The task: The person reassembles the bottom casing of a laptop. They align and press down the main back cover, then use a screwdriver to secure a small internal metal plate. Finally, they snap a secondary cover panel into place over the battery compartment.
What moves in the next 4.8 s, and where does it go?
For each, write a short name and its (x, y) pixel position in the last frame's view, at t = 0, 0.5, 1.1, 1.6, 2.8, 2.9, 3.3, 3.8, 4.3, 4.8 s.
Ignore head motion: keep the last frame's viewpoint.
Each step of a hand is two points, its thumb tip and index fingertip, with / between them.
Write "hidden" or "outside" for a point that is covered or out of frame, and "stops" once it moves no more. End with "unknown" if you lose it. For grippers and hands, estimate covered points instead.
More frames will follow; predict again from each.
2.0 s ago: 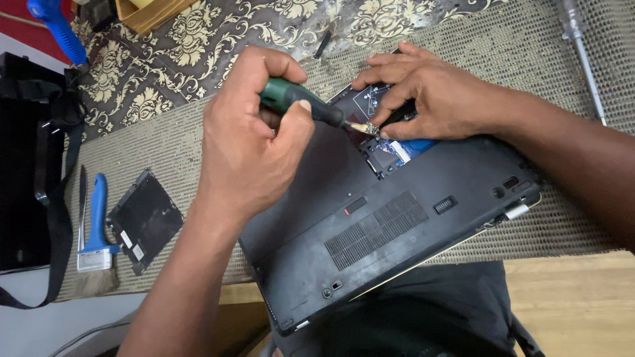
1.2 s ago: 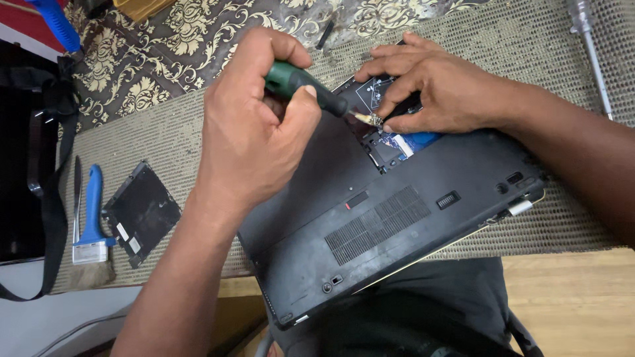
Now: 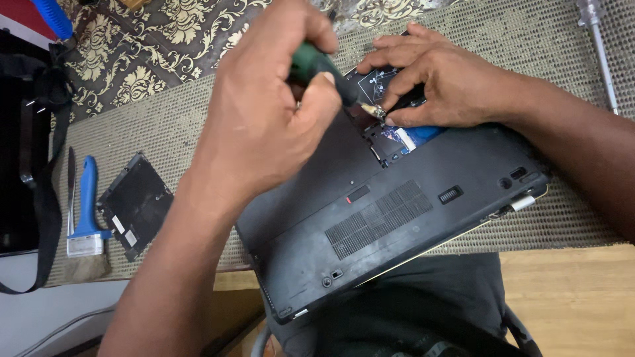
green-handled screwdriver: (335, 79) (340, 78) (347, 69) (359, 86) (365, 69) (370, 91) (373, 33) (367, 33) stops
left hand: (318, 86)/(328, 60) (318, 85)/(337, 60) (349, 73)/(389, 0) (360, 31)/(352, 46) (381, 90)/(430, 22) (354, 112)/(454, 27) (381, 18)/outside (367, 16)/outside (369, 19)/outside (371, 16)/(351, 17)
right hand: (392, 128)/(386, 123) (392, 131)/(386, 123) (414, 102)/(380, 119) (407, 92)/(377, 98) (409, 91)/(383, 54) (406, 92)/(385, 53) (406, 94)/(384, 58) (427, 101)/(388, 54) stops

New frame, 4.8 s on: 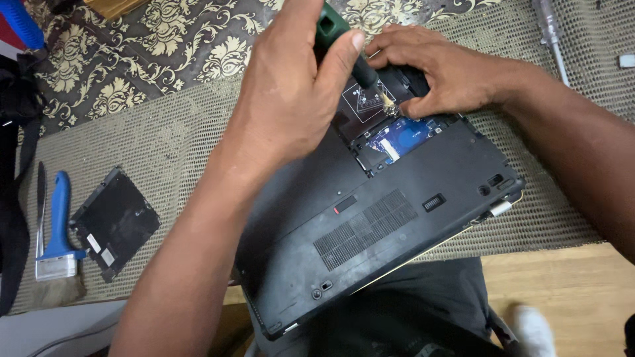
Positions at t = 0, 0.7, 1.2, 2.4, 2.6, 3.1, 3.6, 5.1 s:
green-handled screwdriver: (352, 58) (423, 69) hidden (398, 47) (392, 90) (412, 63) (399, 94) (240, 110)
left hand: (355, 39)/(335, 39) (416, 89)/(501, 4) (411, 60)/outside (409, 57)/outside (416, 38)/(392, 43) (453, 83)/(437, 25) (345, 108)/(470, 46) (325, 129)/(330, 112)
right hand: (406, 116)/(373, 71) (394, 96)/(379, 80) (398, 94)/(388, 86) (393, 77)/(382, 70) (380, 86)/(376, 79) (384, 82)/(392, 79) (401, 100)/(397, 80) (359, 98)/(353, 92)

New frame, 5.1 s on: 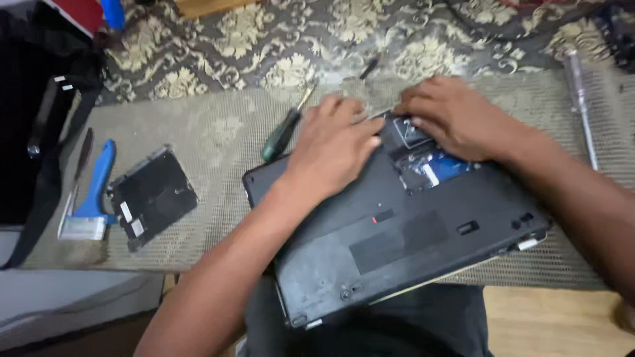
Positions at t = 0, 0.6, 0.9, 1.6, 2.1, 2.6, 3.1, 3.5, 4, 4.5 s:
left hand: (376, 146)/(381, 133) (404, 155)/(385, 136) (403, 143)/(386, 129) (397, 127)/(388, 120) (383, 136)/(379, 142) (388, 134)/(387, 119) (392, 134)/(388, 121) (399, 134)/(392, 122) (400, 135)/(389, 122) (404, 142)/(392, 125)
right hand: (411, 126)/(404, 120) (435, 128)/(405, 115) (428, 124)/(407, 102) (446, 106)/(424, 98) (450, 107)/(423, 103) (437, 112)/(423, 103) (434, 112)/(421, 105) (424, 115)/(416, 105) (418, 118)/(417, 104) (426, 117)/(417, 110)

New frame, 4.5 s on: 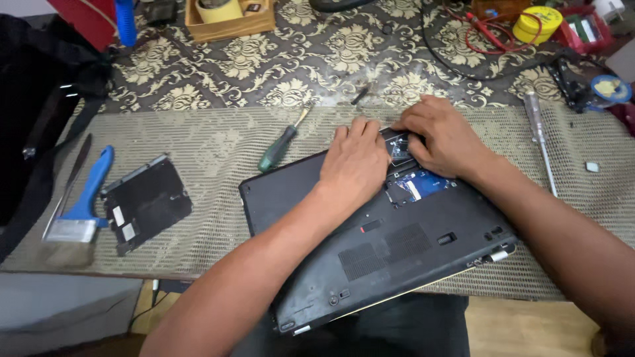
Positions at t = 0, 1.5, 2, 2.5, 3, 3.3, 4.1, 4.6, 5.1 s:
green-handled screwdriver: (288, 135) (288, 135) (288, 135) (288, 135) (288, 135) (288, 135) (288, 135) (267, 121) (255, 123)
left hand: (388, 164)/(378, 148) (447, 343)/(451, 328) (333, 252)/(330, 259) (178, 248)/(153, 224) (201, 258)/(185, 233) (311, 178)/(315, 161) (328, 147)/(330, 144) (257, 141)/(262, 134) (347, 289)/(354, 256)

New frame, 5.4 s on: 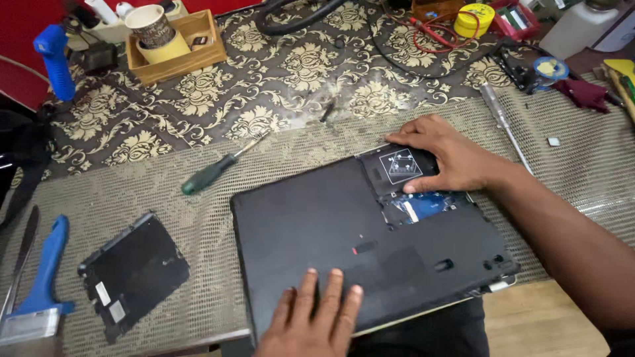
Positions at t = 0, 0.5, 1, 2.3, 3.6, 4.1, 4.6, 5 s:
black laptop: (369, 238) (359, 231) (361, 235) (358, 229) stops
left hand: (347, 321)/(355, 294) (347, 286)/(353, 242) (347, 167)/(360, 157) (347, 174)/(362, 154) (376, 203)/(387, 167) (382, 215)/(384, 172) (379, 209)/(382, 162) (378, 206)/(382, 156)
right hand: (408, 196)/(387, 144) (395, 195)/(379, 149) (389, 167)/(385, 149) (400, 153)/(380, 150) (411, 156)/(403, 142) (412, 154)/(405, 146) (410, 155)/(404, 148) (414, 153)/(408, 145)

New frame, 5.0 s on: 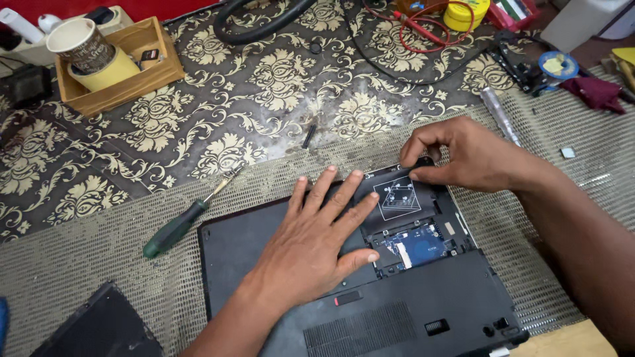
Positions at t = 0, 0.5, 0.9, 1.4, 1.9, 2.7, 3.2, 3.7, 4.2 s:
left hand: (378, 259)/(377, 196) (375, 254)/(365, 191) (376, 255)/(365, 192) (376, 255)/(368, 193) (372, 251)/(366, 193) (223, 277)/(225, 254) outside outside (314, 137)/(315, 137)
right hand: (413, 185)/(406, 175) (408, 186)/(394, 178) (403, 191)/(397, 179) (399, 189)/(389, 178) (391, 190)/(380, 182) (386, 174)/(387, 166) (370, 189)/(362, 178) (384, 184)/(376, 168) (397, 193)/(396, 181)

